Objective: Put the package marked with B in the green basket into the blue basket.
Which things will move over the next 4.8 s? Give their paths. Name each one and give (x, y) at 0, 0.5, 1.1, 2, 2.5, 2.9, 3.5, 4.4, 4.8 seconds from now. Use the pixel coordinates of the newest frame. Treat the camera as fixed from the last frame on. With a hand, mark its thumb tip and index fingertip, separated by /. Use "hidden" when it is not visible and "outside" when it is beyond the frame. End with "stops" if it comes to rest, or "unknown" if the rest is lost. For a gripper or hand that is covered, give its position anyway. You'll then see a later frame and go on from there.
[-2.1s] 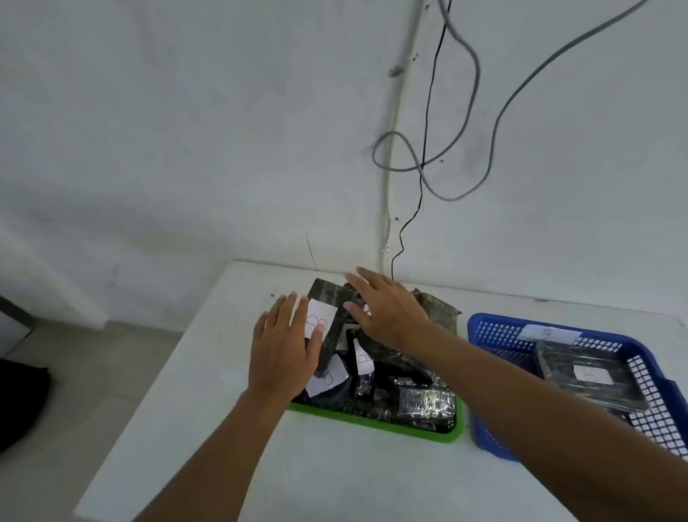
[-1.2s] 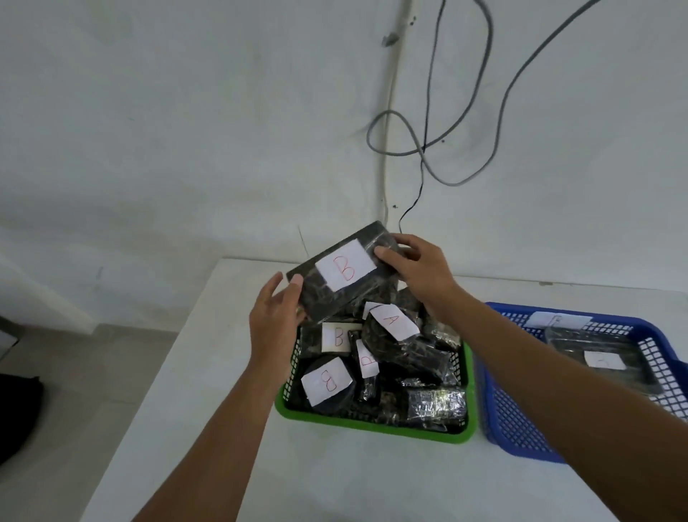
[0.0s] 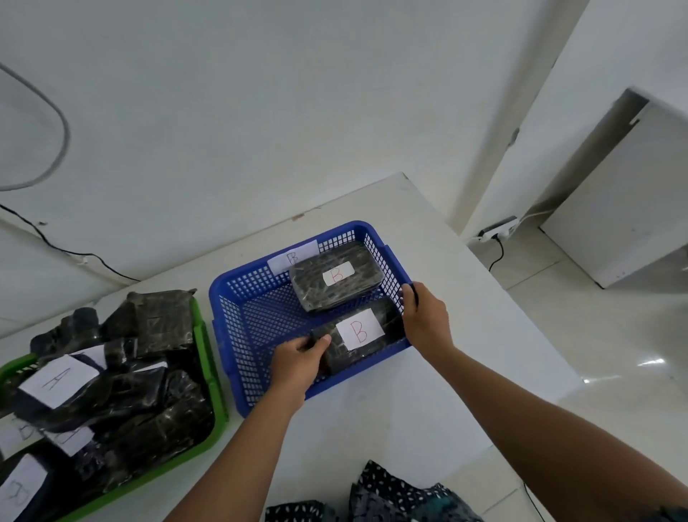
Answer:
dark brick package with yellow-edged B label: (14, 434) (14, 434) (13, 434) (12, 434) outside outside outside (263, 315) (267, 314)
left hand: (328, 337)/(329, 342) (315, 325)/(299, 320) outside outside outside outside outside (223, 347)/(209, 324) (224, 346)/(207, 324)
right hand: (405, 287)/(402, 294) (393, 282)/(408, 262) (118, 357)/(120, 313) outside/(12, 403) outside/(1, 408) outside (15, 321)/(48, 299) (272, 306)/(300, 293) (281, 305)/(301, 306)

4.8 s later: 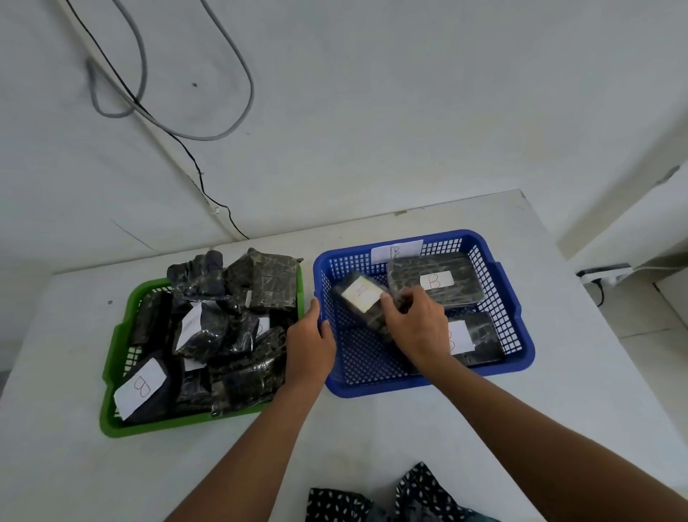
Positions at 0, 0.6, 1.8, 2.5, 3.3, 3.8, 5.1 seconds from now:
olive rectangular package marked B: (273, 281) (273, 281) (273, 281) (266, 282) (302, 261) (418, 294) (454, 269)
left hand: (322, 317)/(311, 293) (323, 317)/(311, 294) (295, 284)/(289, 266) (225, 287)/(207, 264) (269, 255)/(264, 245) (412, 289)/(406, 277) (467, 269)/(430, 282)
right hand: (384, 294)/(400, 301) (371, 312)/(379, 291) (341, 302)/(348, 267) (260, 315)/(263, 252) (327, 237)/(309, 247) (421, 266)/(418, 256) (495, 263)/(487, 277)

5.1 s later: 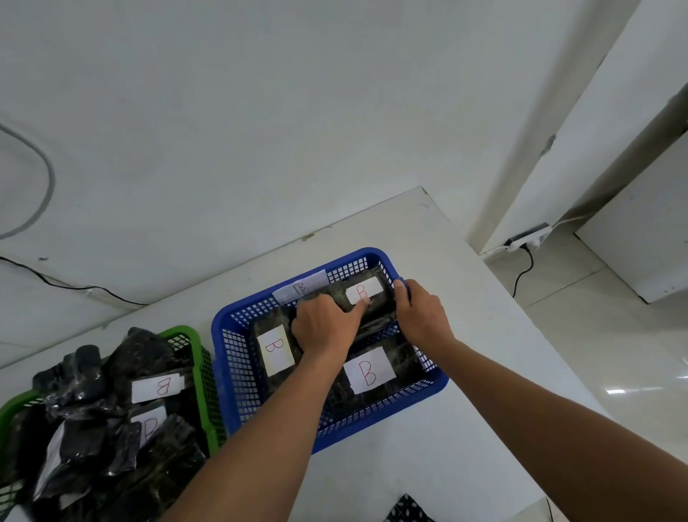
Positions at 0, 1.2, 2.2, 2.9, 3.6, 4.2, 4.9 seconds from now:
ridged black package marked B: (71, 378) (71, 378) (34, 397) (209, 373) (347, 359) (387, 372) (380, 372)
left hand: (369, 294)/(339, 315) outside outside/(6, 392) (184, 367)/(178, 334) (342, 363)/(315, 357) (376, 384)/(361, 402) (150, 395)/(130, 365)
right hand: (396, 281)/(396, 293) (57, 383)/(60, 341) (13, 443)/(7, 392) (206, 348)/(199, 314) (421, 333)/(424, 322) (422, 332)/(416, 332) (225, 359)/(232, 319)

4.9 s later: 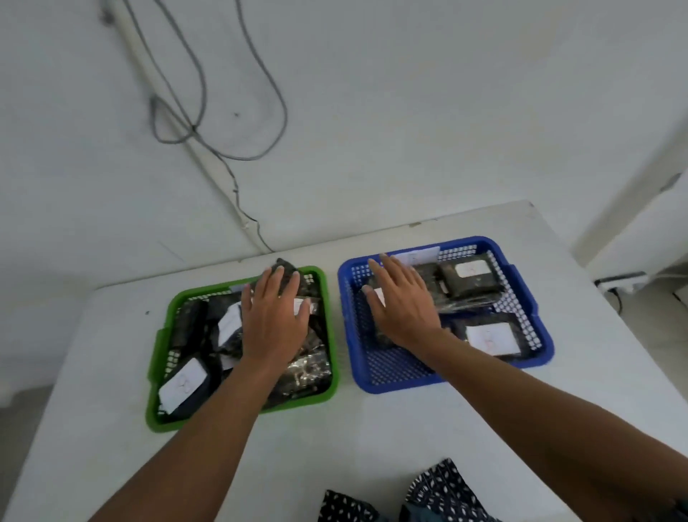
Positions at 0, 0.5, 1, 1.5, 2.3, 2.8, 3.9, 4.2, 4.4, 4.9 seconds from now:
dark squarish package marked B: (283, 271) (283, 271) (273, 272) (280, 269) (414, 313) (406, 297) (388, 282) stops
left hand: (305, 301)/(292, 277) (256, 282)/(240, 261) (241, 256)/(246, 285) (253, 271)/(254, 263) (368, 314)/(356, 295) (352, 319)/(335, 295) (352, 318)/(338, 295) (346, 301)/(339, 286) (300, 286)/(292, 265) (242, 314)/(237, 298)
right hand: (368, 287)/(373, 261) (278, 269)/(287, 244) (270, 269)/(271, 248) (275, 276)/(278, 249) (419, 305)/(424, 289) (422, 289)/(432, 275) (385, 308)/(390, 279) (378, 292)/(378, 267) (353, 289)/(351, 261) (284, 306)/(281, 280)

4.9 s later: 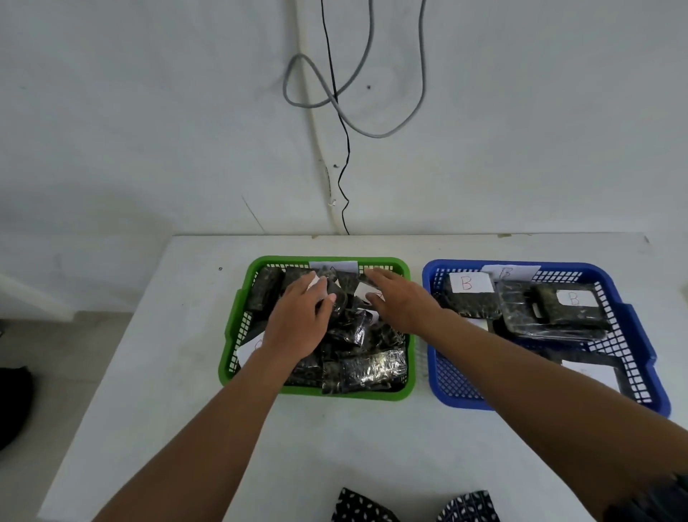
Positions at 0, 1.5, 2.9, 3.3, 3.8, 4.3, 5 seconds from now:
small narrow package marked B: (369, 293) (480, 374) (470, 383) stops
small black square package marked B: (367, 316) (367, 316) (367, 316) (367, 317) (367, 318) (372, 304) (461, 304)
round black package marked A: (326, 290) (326, 290) (326, 290) (326, 290) (324, 295) (326, 293) (342, 291)
left hand: (330, 293)/(323, 276) (468, 373)/(473, 362) (477, 366)/(472, 353) (373, 310)/(367, 293) (320, 306)/(318, 287) (328, 298)/(324, 280) (450, 302)/(445, 289)
right hand: (369, 294)/(367, 266) (553, 399)/(552, 380) (553, 386)/(554, 367) (422, 320)/(422, 299) (363, 306)/(362, 297) (372, 299)/(377, 289) (487, 285)/(483, 279)

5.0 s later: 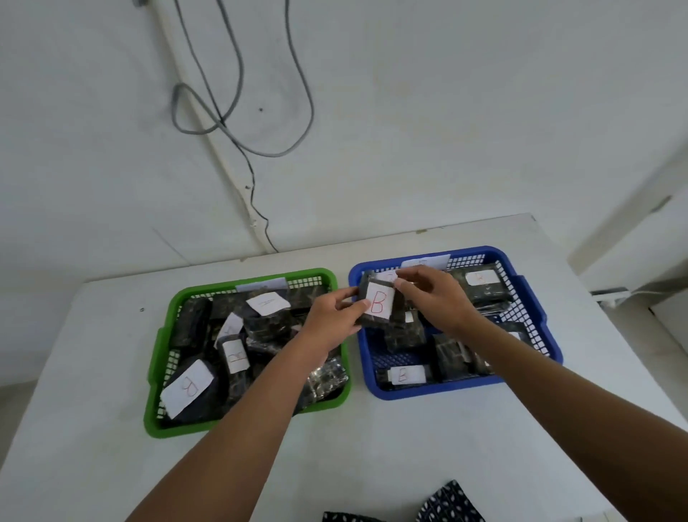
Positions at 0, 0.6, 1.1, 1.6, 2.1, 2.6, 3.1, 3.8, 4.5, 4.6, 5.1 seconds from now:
small black square package marked B: (381, 301) (389, 278) stops
slim black package marked A: (190, 323) (190, 323) (190, 323) (190, 323) (190, 323) (190, 323) (187, 323) (172, 308) (191, 308) (197, 309) (183, 318)
left hand: (368, 302)/(364, 290) (379, 272)/(382, 276) (393, 270)/(385, 272) (384, 269)/(368, 261) (260, 306)/(248, 291) (184, 322)/(174, 305) (163, 344)/(167, 319) (178, 326)/(168, 302) (150, 310)/(151, 306) (156, 322)/(149, 314) (155, 335)/(168, 328)
right hand: (398, 280)/(396, 274) (427, 258)/(426, 248) (428, 260)/(426, 255) (427, 257)/(425, 246) (314, 287)/(313, 269) (226, 294)/(229, 276) (180, 314)/(193, 300) (170, 271)/(191, 277) (200, 283)/(201, 274) (199, 287)/(199, 277) (183, 309)/(184, 293)

